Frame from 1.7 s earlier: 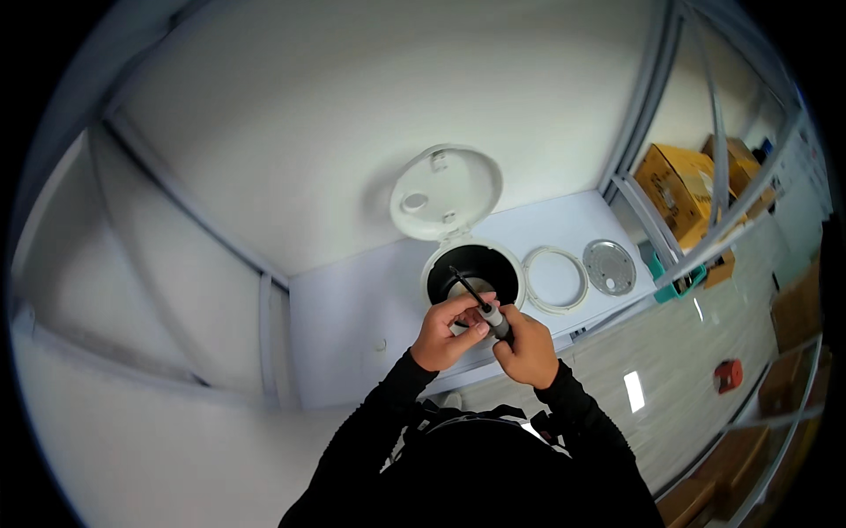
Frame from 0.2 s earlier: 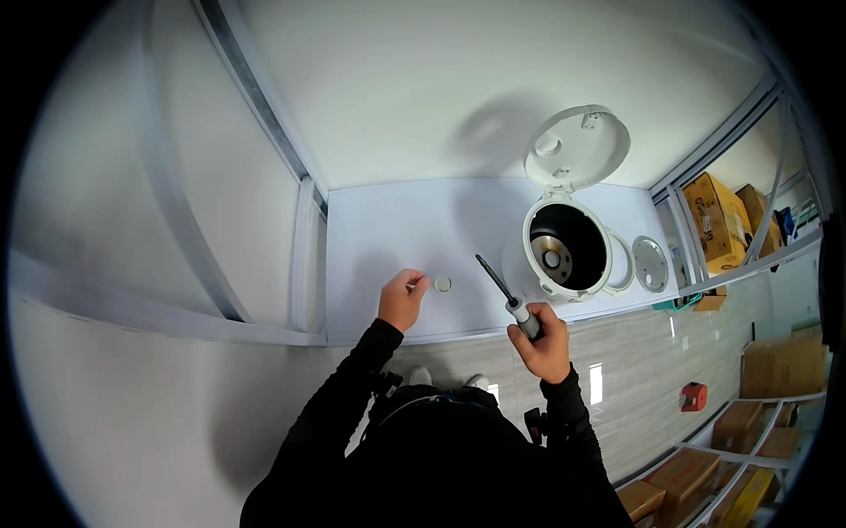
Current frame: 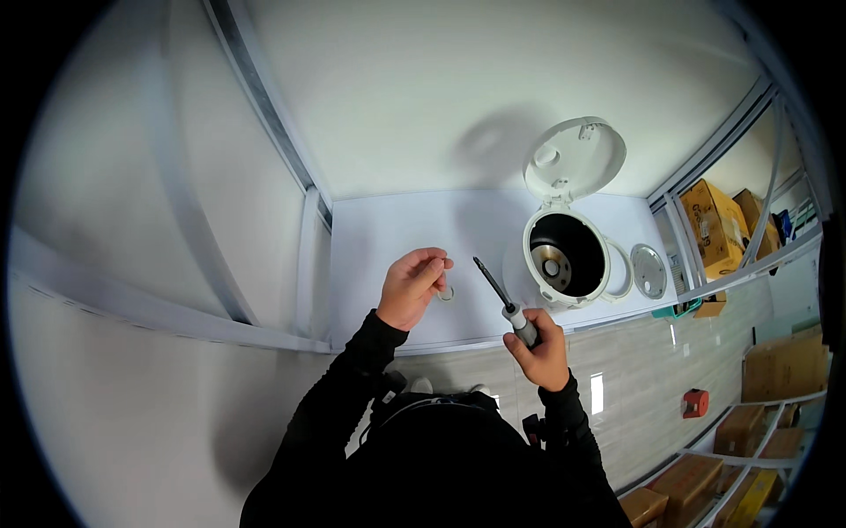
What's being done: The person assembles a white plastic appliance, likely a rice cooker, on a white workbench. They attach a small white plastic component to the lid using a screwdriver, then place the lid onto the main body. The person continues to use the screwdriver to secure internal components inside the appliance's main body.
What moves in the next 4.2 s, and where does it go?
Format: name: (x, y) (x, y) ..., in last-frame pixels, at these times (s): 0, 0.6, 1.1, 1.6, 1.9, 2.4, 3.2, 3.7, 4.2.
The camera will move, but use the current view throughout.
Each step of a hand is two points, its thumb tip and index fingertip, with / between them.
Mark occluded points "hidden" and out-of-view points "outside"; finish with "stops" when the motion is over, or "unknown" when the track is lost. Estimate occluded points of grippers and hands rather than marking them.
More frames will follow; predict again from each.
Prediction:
gray-handled screwdriver: (514, 314) (518, 320) (538, 326) (578, 335) (613, 331) (622, 281) (613, 199) (612, 195) (614, 192)
small metal screw: (446, 256) (460, 268) (479, 282) (541, 288) (576, 276) (602, 207) (594, 139) stops
left hand: (436, 265)/(442, 258) (449, 274)/(456, 264) (474, 284)/(480, 276) (534, 286)/(542, 282) (587, 297)/(592, 284) (616, 292)/(619, 268) (600, 211)/(607, 197) (598, 207)/(606, 194) (599, 204)/(603, 186)
right hand: (505, 337)/(518, 323) (516, 341)/(526, 320) (541, 343)/(551, 321) (586, 364)/(593, 331) (619, 361)/(627, 338) (627, 323)/(638, 299) (625, 246)/(642, 220) (624, 239)/(642, 214) (628, 233)/(652, 213)

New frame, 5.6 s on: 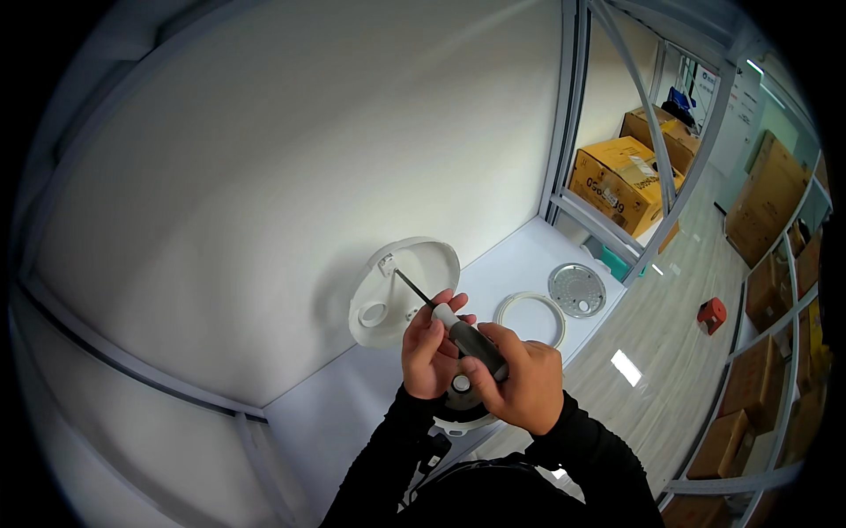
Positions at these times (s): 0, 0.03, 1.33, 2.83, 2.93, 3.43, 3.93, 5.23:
gray-handled screwdriver: (444, 314) (444, 314) (444, 313) (537, 384) (530, 398) (486, 460) (453, 497) (547, 432)
left hand: (442, 319)/(448, 293) (441, 318)/(447, 294) (438, 318)/(442, 296) (539, 401)/(533, 373) (522, 419)/(516, 396) (394, 489)/(388, 485) (376, 468)/(364, 461) (489, 457)/(489, 452)
right hand: (465, 369)/(483, 329) (465, 370)/(484, 330) (470, 358)/(485, 323) (556, 391)/(543, 374) (552, 399)/(539, 386) (490, 449)/(490, 444) (469, 495)/(464, 489) (550, 440)/(557, 429)

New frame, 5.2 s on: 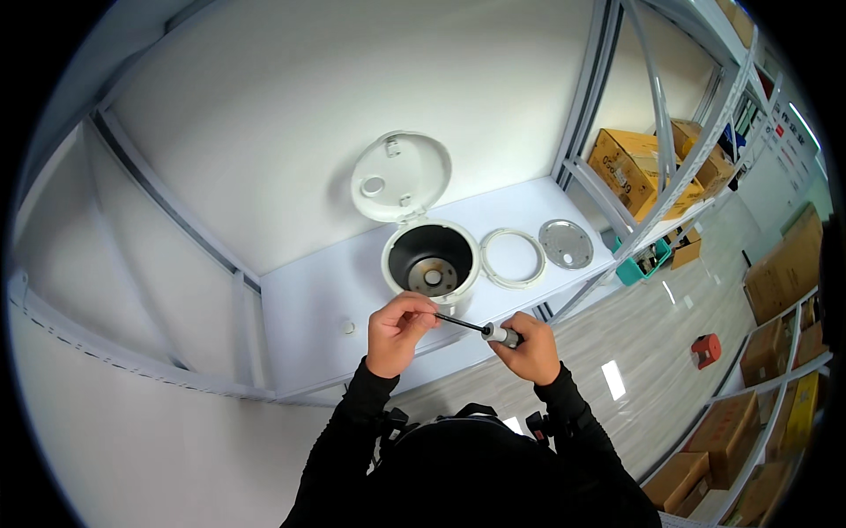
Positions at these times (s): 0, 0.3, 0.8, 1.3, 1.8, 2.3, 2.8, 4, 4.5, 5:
gray-handled screwdriver: (493, 331) (536, 337) (555, 328) (561, 328) (545, 317) (481, 231) (432, 193) (422, 187) (418, 188) (416, 190)
small metal screw: (434, 314) (492, 316) (504, 297) (514, 294) (496, 281) (426, 175) (394, 152) stops
left hand: (428, 314)/(430, 311) (485, 314)/(487, 308) (497, 293)/(500, 293) (506, 286)/(512, 287) (486, 273)/(495, 269) (462, 246)/(464, 225) (430, 209)/(436, 191) (422, 203)/(429, 177) stops
right hand: (494, 342)/(503, 332) (537, 345)/(546, 336) (563, 348)/(571, 328) (569, 347)/(577, 329) (562, 343)/(568, 319) (500, 267)/(507, 237) (446, 226)/(453, 199) (426, 209)/(443, 185) (429, 223)/(441, 197) (418, 228)/(435, 199)

